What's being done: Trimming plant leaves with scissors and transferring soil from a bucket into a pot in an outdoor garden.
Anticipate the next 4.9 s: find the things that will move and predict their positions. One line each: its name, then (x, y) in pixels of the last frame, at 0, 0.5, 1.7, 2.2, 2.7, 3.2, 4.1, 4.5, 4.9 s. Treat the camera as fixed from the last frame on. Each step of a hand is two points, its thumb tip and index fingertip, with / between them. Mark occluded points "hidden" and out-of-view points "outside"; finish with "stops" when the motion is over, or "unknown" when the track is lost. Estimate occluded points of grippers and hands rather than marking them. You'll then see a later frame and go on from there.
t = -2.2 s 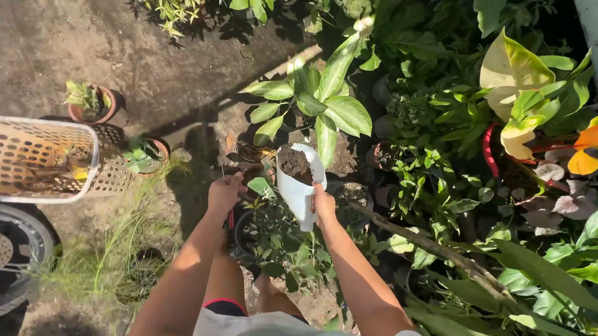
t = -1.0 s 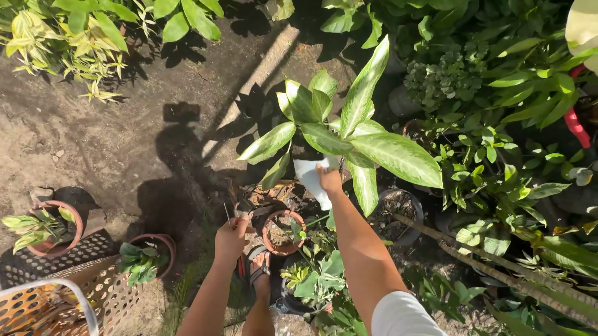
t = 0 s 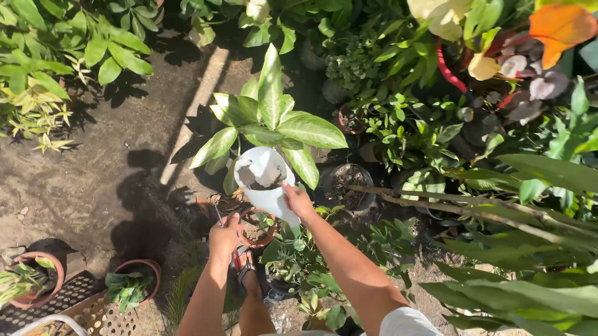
white plastic jug scoop: (265, 183) (341, 211) outside outside outside outside outside outside outside
red-handled scissors: (227, 233) (237, 288) outside outside outside outside outside outside outside
left hand: (237, 216)/(240, 218) (235, 256)/(231, 251) outside outside outside outside outside outside outside
right hand: (284, 185)/(285, 202) (361, 223)/(359, 242) outside outside outside outside outside outside outside

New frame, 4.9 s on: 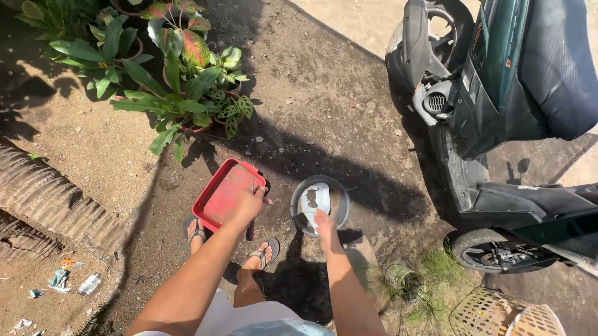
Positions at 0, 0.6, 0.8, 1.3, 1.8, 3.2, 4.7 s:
red-handled scissors: (252, 213) (274, 194) (298, 189) (345, 265) (322, 285) (295, 228) hidden
left hand: (262, 188)/(263, 191) (283, 170)/(288, 170) (310, 167)/(316, 170) (374, 256)/(364, 259) (322, 266)/(319, 266) (245, 201)/(245, 203) (397, 314)/(397, 307)
right hand: (314, 216)/(314, 210) (285, 209)/(290, 198) (298, 206)/(303, 197) (328, 279)/(331, 276) (315, 294)/(314, 298) (288, 231)/(291, 234) outside

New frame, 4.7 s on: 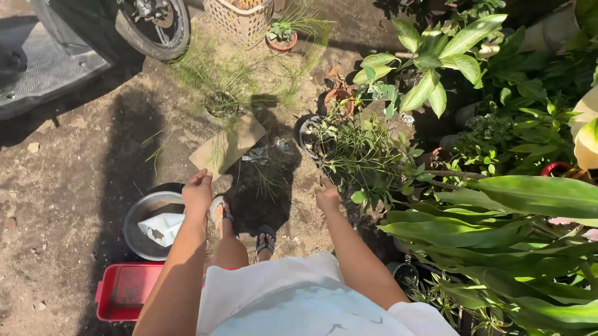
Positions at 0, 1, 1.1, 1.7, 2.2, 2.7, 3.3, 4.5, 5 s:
tall long-leaved plant in dark pot: hidden (385, 172) (385, 172) (385, 172) (385, 172) (382, 168) (384, 171) (343, 242) (285, 270)
left hand: (209, 174)/(207, 170) (345, 92)/(345, 90) (356, 94)/(355, 92) (402, 94)/(400, 95) (420, 123)/(418, 123) (459, 174)/(459, 172) (468, 188)/(469, 191) (390, 283)/(388, 290) (297, 335)/(294, 334)
right hand: (316, 189)/(322, 179) (382, 184)/(388, 182) (387, 184)/(392, 182) (409, 182)/(413, 180) (482, 182)/(478, 187) (484, 178)/(474, 178) (473, 198)/(464, 194) (371, 293)/(369, 286) outside

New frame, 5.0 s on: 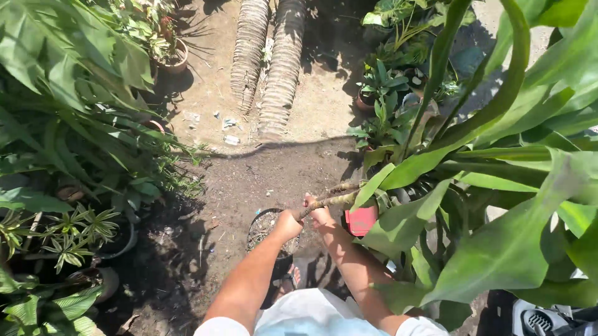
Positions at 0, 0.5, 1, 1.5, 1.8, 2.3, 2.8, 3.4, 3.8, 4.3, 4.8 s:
tall long-leaved plant in dark pot: (271, 233) (315, 202) (299, 144) (302, 129) (299, 125) (299, 124) (311, 112) (310, 119) stops
left hand: (302, 221)/(303, 221) (338, 153)/(335, 154) (339, 88)/(335, 91) (335, 65)/(333, 69) (327, 54)/(326, 60) (332, 59)/(325, 60) (332, 97)/(317, 87) (328, 134)/(321, 131) (359, 159)/(352, 155) (371, 148)/(362, 143) (379, 140)/(370, 137)
right hand: (306, 197)/(306, 206) (346, 139)/(348, 140) (340, 85)/(339, 92) (326, 55)/(325, 62) (311, 43)/(314, 52) (319, 49)/(324, 60) (351, 89)/(356, 92) (386, 154)/(387, 158) (449, 201)/(443, 199) (471, 190)/(463, 187) (475, 173)/(466, 171)

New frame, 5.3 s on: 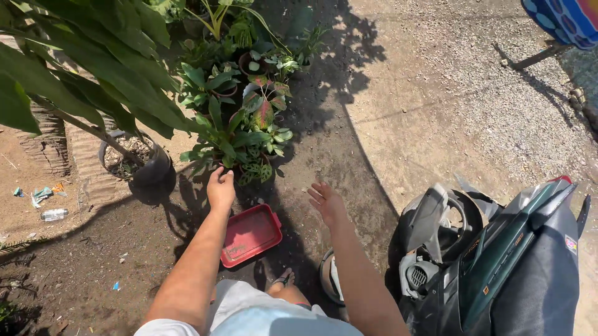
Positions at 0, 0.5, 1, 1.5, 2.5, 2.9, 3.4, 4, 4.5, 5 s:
left hand: (230, 172)/(221, 168) (277, 173)/(266, 169) (294, 134)/(283, 133) (311, 65)/(303, 66) outside (322, 18)/(315, 26) (352, 68)/(348, 79) (367, 135)/(363, 142) (349, 174)/(345, 183) (296, 241)/(292, 251)
right hand: (324, 183)/(319, 181) (367, 184)/(360, 181) (373, 133)/(365, 133) (384, 66)/(377, 69) outside outside outside/(339, 11) (360, 58)/(350, 69) (309, 99)/(303, 109) (212, 181)/(207, 194)

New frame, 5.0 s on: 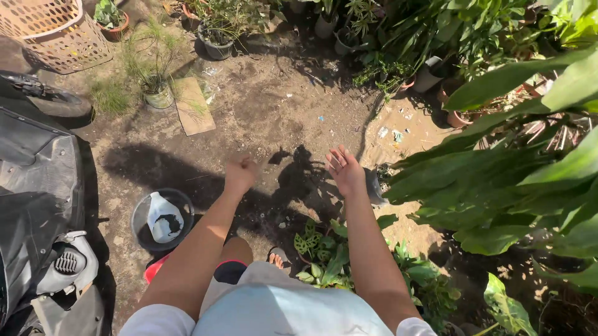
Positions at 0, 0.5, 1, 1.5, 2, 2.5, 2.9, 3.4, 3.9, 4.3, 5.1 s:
bushy plant in gray pot: (217, 39) (217, 39) (217, 39) (217, 39) (217, 39) (217, 39) (217, 39) (217, 39) (217, 39) (212, 40) (217, 54)
left hand: (252, 162)/(249, 155) (208, 59)/(202, 58) (200, 4)/(196, 6) (222, 29)/(221, 33) (228, 47)/(226, 44) (234, 59)/(233, 59) (228, 60)/(228, 60) (215, 48)/(217, 48) (186, 65)/(180, 65) (201, 48)/(195, 51) (203, 72)/(206, 74)
right hand: (347, 152)/(340, 146) (301, 47)/(295, 49) outside (246, 21)/(242, 25) (240, 52)/(241, 57) (240, 48)/(239, 51) (238, 48)/(237, 50) (234, 44)/(234, 46) (232, 55)/(235, 59) (227, 53)/(233, 55) (228, 58)/(229, 59)

